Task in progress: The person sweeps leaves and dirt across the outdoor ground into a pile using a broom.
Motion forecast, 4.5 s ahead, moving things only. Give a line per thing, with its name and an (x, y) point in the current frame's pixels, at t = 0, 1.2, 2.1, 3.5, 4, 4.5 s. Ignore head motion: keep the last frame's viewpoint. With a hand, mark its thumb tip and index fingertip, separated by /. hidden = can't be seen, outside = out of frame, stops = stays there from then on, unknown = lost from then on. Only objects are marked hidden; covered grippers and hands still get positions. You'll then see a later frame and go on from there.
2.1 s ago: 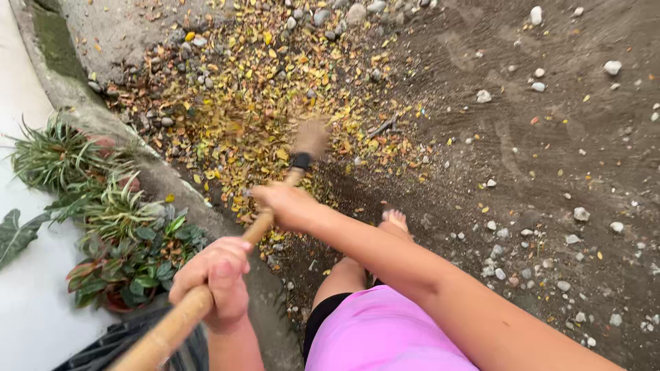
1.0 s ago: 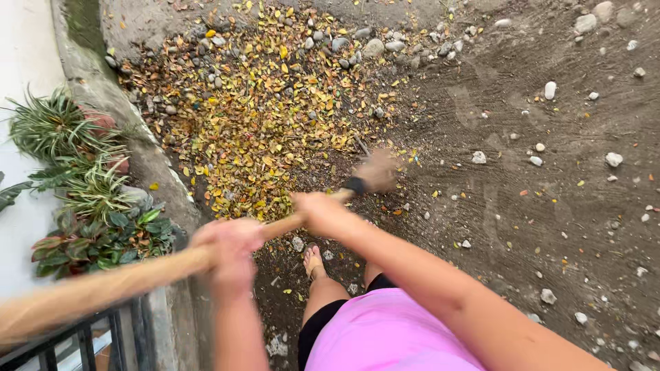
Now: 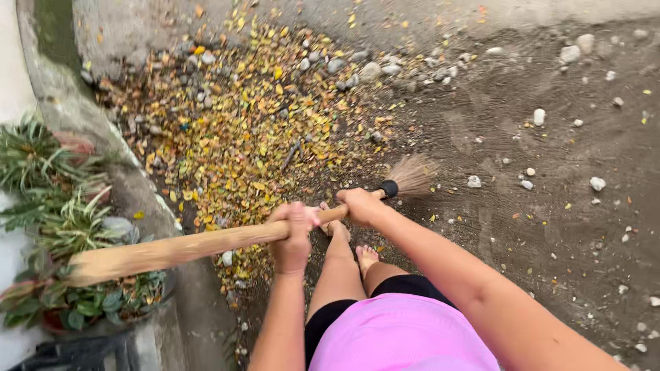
wooden-handled stick broom: (328, 215) (357, 128) (330, 91) (276, 140) (350, 184) (342, 226)
left hand: (295, 211)/(301, 221) (333, 100)/(342, 112) (334, 61)/(339, 78) (285, 123)/(290, 137) (293, 177)/(307, 200) (313, 221)/(321, 229)
right hand: (336, 216)/(335, 208) (361, 146)/(357, 138) (325, 117)/(324, 108) (271, 156)/(269, 150) (373, 181)/(368, 176) (344, 225)/(342, 214)

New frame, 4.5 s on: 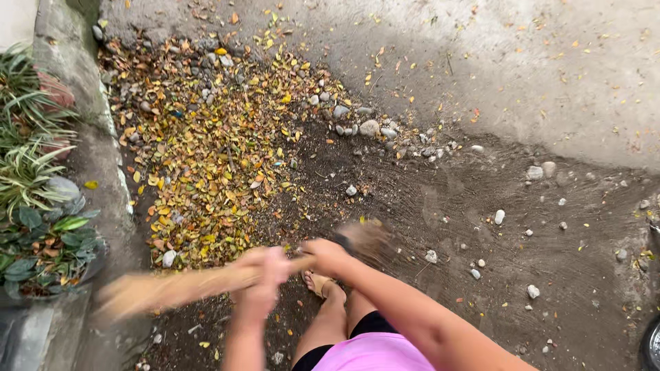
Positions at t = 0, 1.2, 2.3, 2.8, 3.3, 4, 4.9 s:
wooden-handled stick broom: (298, 264) (313, 143) (255, 21) outside outside outside outside
left hand: (274, 253)/(279, 263) (275, 104)/(280, 119) outside outside outside outside outside
right hand: (300, 262)/(301, 251) (327, 158)/(326, 150) (272, 59)/(267, 55) (242, 33)/(237, 27) (261, 0)/outside outside outside

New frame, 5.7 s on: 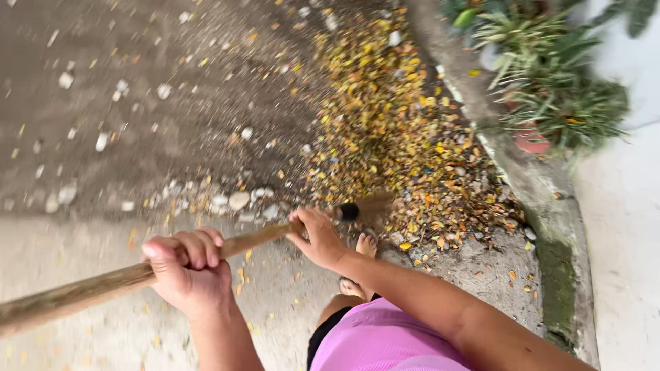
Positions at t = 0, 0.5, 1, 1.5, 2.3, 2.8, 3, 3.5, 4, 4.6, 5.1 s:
wooden-handled stick broom: (272, 233) (252, 287) (306, 310) (320, 314) (288, 230) (205, 162) (248, 160) (216, 114) (274, 102) (253, 25) outside
left hand: (148, 256)/(186, 268) (239, 333)/(244, 324) (245, 364)/(265, 364) (285, 350)/(297, 346) (245, 234)/(257, 238) (155, 169)/(167, 178) (209, 146)/(221, 153) (134, 91)/(152, 100) (227, 64)/(240, 72) outside outside
right hand: (286, 234)/(294, 223) (243, 266)/(261, 259) (320, 294)/(324, 294) (329, 303)/(332, 301) (311, 236)/(308, 229) (235, 164)/(234, 160) (275, 170)/(274, 168) (253, 132)/(252, 132) (295, 125)/(296, 125) (269, 55)/(270, 54) (238, 1)/(239, 2)

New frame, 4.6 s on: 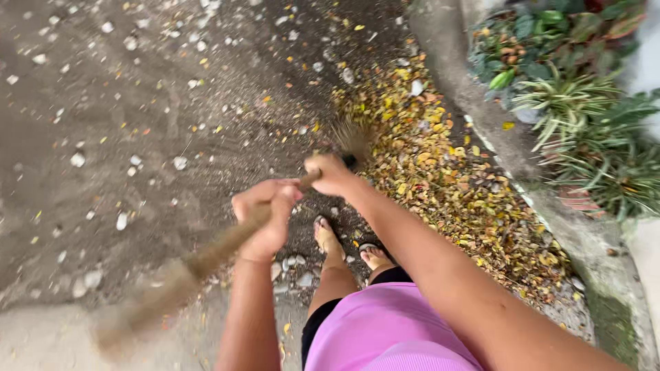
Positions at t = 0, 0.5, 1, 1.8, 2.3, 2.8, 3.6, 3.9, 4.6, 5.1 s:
wooden-handled stick broom: (305, 181) (249, 132) (288, 120) (309, 76) (337, 43) (350, 24) (379, 41) (385, 14) (334, 63) (303, 33)
left hand: (287, 191)/(294, 196) (180, 120)/(193, 135) (245, 87)/(255, 97) (267, 22)/(277, 33) outside/(335, 12) outside outside outside (319, 27)/(327, 36) outside
right hand: (312, 181)/(314, 182) (279, 140)/(280, 142) (305, 135)/(303, 136) (323, 106)/(320, 106) (334, 69)/(337, 66) (347, 42)/(350, 44) (379, 69)/(382, 70) (376, 30)/(379, 35) (335, 87)/(337, 88) (319, 63)/(317, 63)

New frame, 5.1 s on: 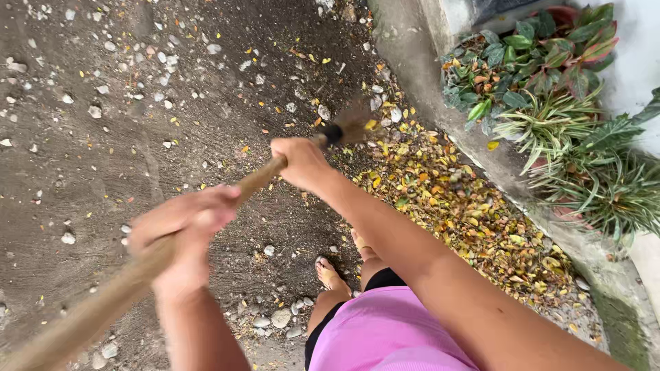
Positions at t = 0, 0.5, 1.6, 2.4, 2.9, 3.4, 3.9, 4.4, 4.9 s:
wooden-handled stick broom: (263, 175) (250, 202) (275, 287) (336, 355) (270, 339) (319, 340) (405, 289) (416, 242) (486, 278)
left hand: (221, 216)/(229, 217) (198, 238)/(210, 242) (238, 323)/(248, 319) outside outside outside (396, 324)/(406, 329) (442, 300)/(446, 300) outside
right hand: (288, 163)/(286, 167) (272, 186)/(272, 184) (296, 267)/(296, 268) (345, 312)/(346, 315) (261, 294)/(270, 293) (321, 293)/(327, 299) (398, 268)/(399, 272) (389, 209)/(400, 214) (448, 224)/(457, 232)

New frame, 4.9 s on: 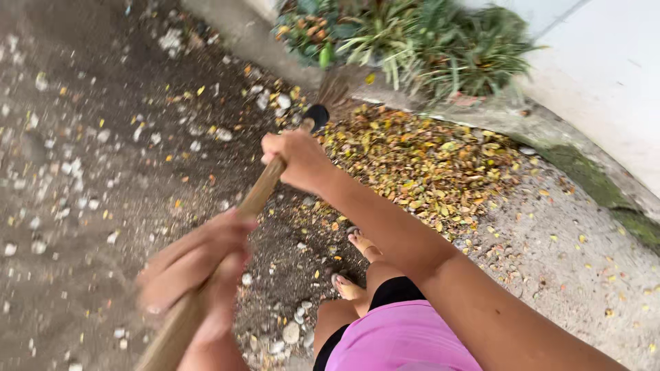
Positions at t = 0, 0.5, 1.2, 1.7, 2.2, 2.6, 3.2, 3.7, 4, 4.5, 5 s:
wooden-handled stick broom: (264, 185) (337, 266) (436, 331) (413, 297) (512, 350) (496, 331) outside outside outside outside outside
left hand: (235, 251)/(242, 254) (288, 332)/(293, 333) (448, 335)/(435, 337) (405, 329)/(403, 322) (527, 338)/(522, 340) outside outside outside outside outside outside
right hand: (271, 162)/(279, 164) (347, 243)/(351, 242) (437, 331)/(449, 323) (404, 274)/(414, 265) (498, 341)/(509, 337) (467, 293)/(475, 291) (490, 365)/(496, 356) outside outside outside outside

